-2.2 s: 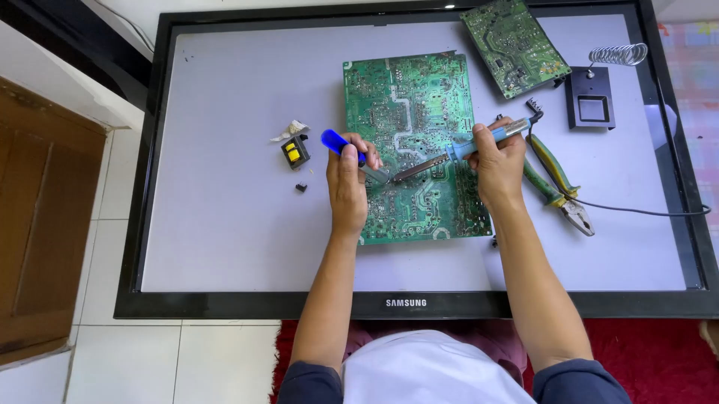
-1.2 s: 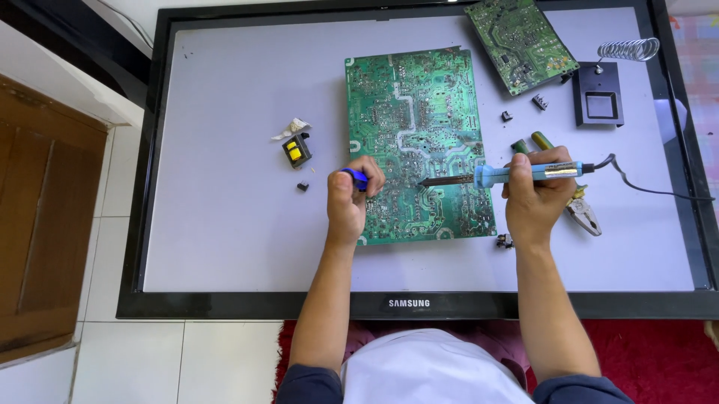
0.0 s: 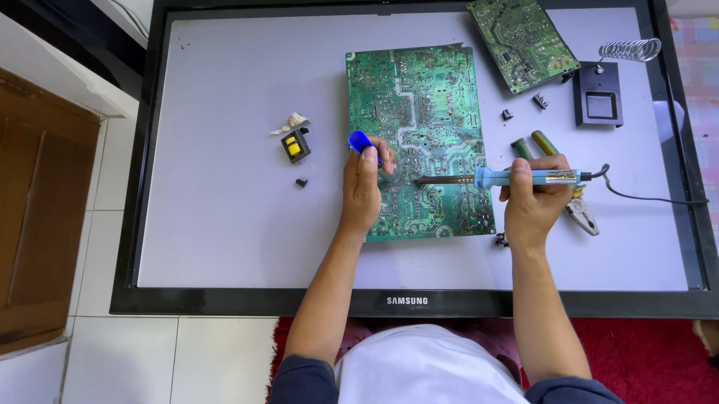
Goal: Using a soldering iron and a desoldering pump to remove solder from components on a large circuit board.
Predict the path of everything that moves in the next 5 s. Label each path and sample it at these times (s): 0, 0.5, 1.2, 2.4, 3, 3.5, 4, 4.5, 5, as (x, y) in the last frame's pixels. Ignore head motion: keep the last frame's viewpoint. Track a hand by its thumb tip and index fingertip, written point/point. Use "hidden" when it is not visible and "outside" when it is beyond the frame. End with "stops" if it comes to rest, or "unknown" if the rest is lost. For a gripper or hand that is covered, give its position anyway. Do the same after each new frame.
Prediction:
light blue soldering iron: (490, 177) (504, 169) (466, 153) (466, 183) (456, 208) (437, 173) (428, 149) (470, 191) (466, 203)
blue and silver desoldering pump: (368, 151) (357, 145) (343, 171) (326, 166) (329, 168) (330, 169) stops
left hand: (371, 150)/(389, 161) (375, 145)/(379, 143) (317, 165)/(355, 185) (319, 159)/(341, 167) (320, 161)/(341, 170) stops
right hand: (523, 159)/(521, 172) (543, 146)/(547, 165) (491, 129)/(496, 138) (489, 182)/(485, 182) (468, 209)/(470, 215) (454, 148)/(460, 176) (439, 115)/(442, 139) (505, 177)/(497, 200) (497, 192)/(494, 213)

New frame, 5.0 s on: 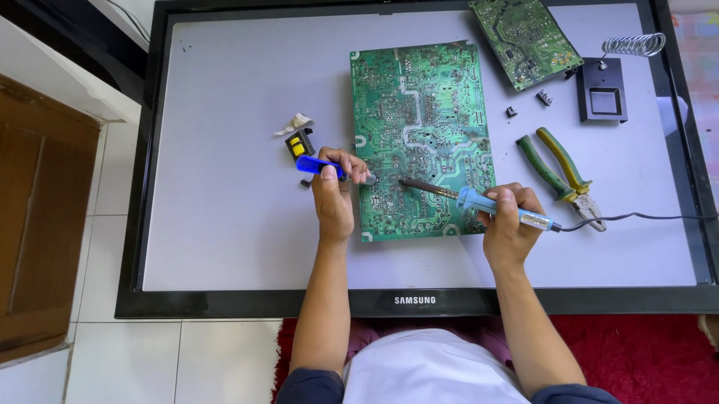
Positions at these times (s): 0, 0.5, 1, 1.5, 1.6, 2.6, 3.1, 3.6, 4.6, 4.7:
light blue soldering iron: (473, 200) (436, 209) (457, 210) (472, 188) (474, 184) (470, 170) (461, 153) (429, 125) (480, 162) (489, 164)
blue and silver desoldering pump: (336, 172) (337, 170) (338, 169) (338, 170) (337, 170) (338, 170) (339, 169) (333, 160) (359, 146) (363, 147)
left hand: (328, 164)/(349, 173) (331, 164)/(351, 173) (332, 164)/(353, 173) (332, 163)/(352, 172) (331, 163)/(352, 172) (332, 164)/(353, 174) (333, 163)/(354, 172) (320, 151)/(341, 161) (349, 135)/(368, 141) (353, 134)/(371, 142)
right hand: (505, 189)/(501, 210) (438, 226)/(440, 228) (474, 206)/(476, 223) (508, 173)/(498, 196) (508, 169)/(499, 192) (500, 145)/(493, 172) (482, 123)/(479, 149) (423, 100)/(430, 121) (498, 145)/(505, 163) (512, 144)/(515, 163)

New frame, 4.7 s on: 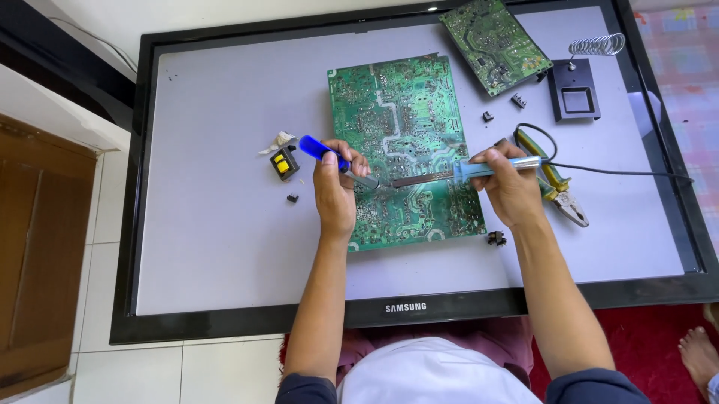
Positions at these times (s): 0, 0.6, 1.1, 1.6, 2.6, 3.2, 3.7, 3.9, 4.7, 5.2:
light blue soldering iron: (467, 171) (473, 173) (462, 173) (457, 173) (448, 170) (443, 170) (409, 168) (406, 162) (446, 156) (465, 174)
blue and silver desoldering pump: (340, 164) (356, 163) (352, 174) (346, 184) (330, 181) (333, 180) (336, 181) (332, 180) (333, 181) (340, 167)
left hand: (329, 152)/(348, 158) (357, 157)/(373, 162) (375, 179)/(372, 177) (329, 174)/(358, 199) (325, 175)/(346, 184) (327, 175)/(349, 184) (328, 175)/(350, 184) (322, 174)/(346, 183) (325, 174)/(349, 183) (330, 162)/(352, 164)
right hand: (487, 151)/(492, 168) (494, 150)/(501, 172) (486, 149)/(490, 169) (479, 149)/(482, 170) (469, 143)/(473, 167) (451, 148)/(459, 167) (408, 160)/(423, 169) (384, 159)/(401, 168) (458, 131)/(467, 154) (478, 147)/(491, 165)

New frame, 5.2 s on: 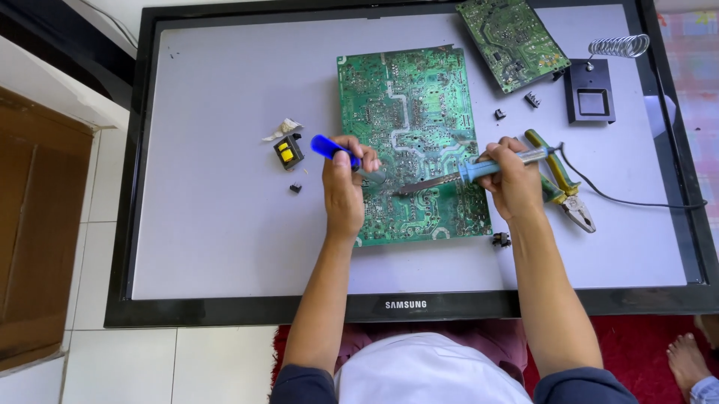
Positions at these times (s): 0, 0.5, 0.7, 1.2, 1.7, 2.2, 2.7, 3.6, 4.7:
light blue soldering iron: (474, 172) (491, 171) (486, 169) (471, 180) (460, 178) (427, 173) (405, 153) (461, 177) (456, 173)
blue and silver desoldering pump: (348, 159) (370, 153) (370, 158) (338, 179) (345, 160) (320, 166) stops
left hand: (338, 154)/(360, 157) (370, 154)/(386, 156) (392, 160)/(391, 160) (302, 189)/(351, 194) (347, 158)/(364, 170) (312, 158)/(334, 170) (312, 159)/(333, 171) (320, 162)/(342, 174) (317, 163)/(339, 175)
right hand: (489, 145)/(502, 165) (517, 143)/(521, 167) (512, 141)/(514, 165) (505, 150)/(494, 174) (483, 146)/(485, 175) (435, 141)/(446, 168) (386, 143)/(406, 161) (487, 150)/(486, 174) (477, 135)/(476, 165)

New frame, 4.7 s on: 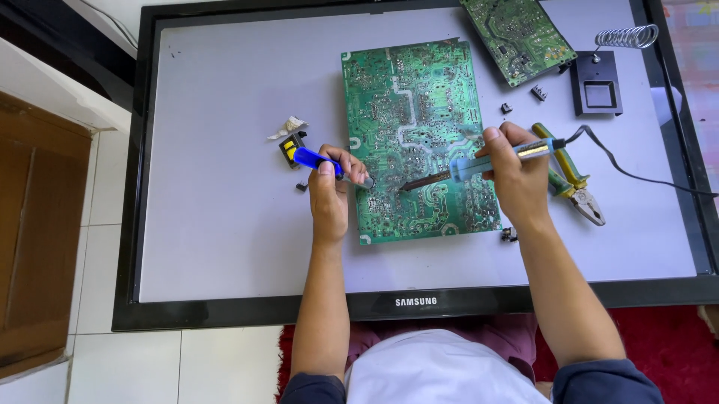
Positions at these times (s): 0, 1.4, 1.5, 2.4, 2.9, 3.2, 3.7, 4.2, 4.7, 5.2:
light blue soldering iron: (466, 168) (448, 241) (446, 242) (471, 178) (478, 184) (471, 181) (465, 178) (481, 158) (459, 112) (420, 112)
right hand: (488, 129)/(486, 160) (453, 256)/(458, 256) (449, 263)/(455, 265) (491, 159)/(498, 178) (503, 160)/(508, 183) (493, 155)/(499, 182) (473, 164)/(490, 183) (489, 140)/(505, 151) (474, 85)/(476, 98) (413, 87)/(428, 98)

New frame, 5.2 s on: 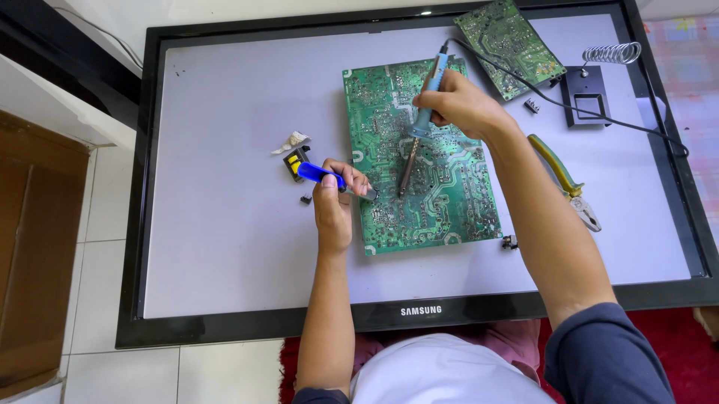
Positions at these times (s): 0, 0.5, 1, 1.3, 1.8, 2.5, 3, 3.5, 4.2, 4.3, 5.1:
light blue soldering iron: (421, 126) (405, 124) (422, 130) (440, 139) (465, 155) (474, 169) (464, 178) (434, 162) (473, 185) (475, 188) (508, 189)
blue and silver desoldering pump: (336, 182) (335, 181) (336, 181) (334, 182) (336, 182) (340, 183) (340, 183) (335, 183) (357, 176) (360, 177) (385, 176)
left hand: (331, 175)/(351, 185) (330, 175)/(350, 185) (332, 175)/(350, 185) (328, 173)/(349, 185) (328, 174)/(351, 185) (331, 175)/(354, 187) (334, 175)/(354, 186) (324, 175)/(343, 178) (349, 170)/(361, 171) (350, 172)/(364, 173) (399, 182)/(398, 176)
right hand: (414, 102)/(429, 112) (394, 106)/(403, 102) (414, 112)/(420, 108) (442, 125)/(447, 115) (468, 138)/(474, 138) (489, 149)/(498, 151) (472, 164)/(487, 161) (430, 148)/(446, 150) (480, 177)/(491, 172) (486, 184)/(493, 179) (534, 177)/(536, 179)

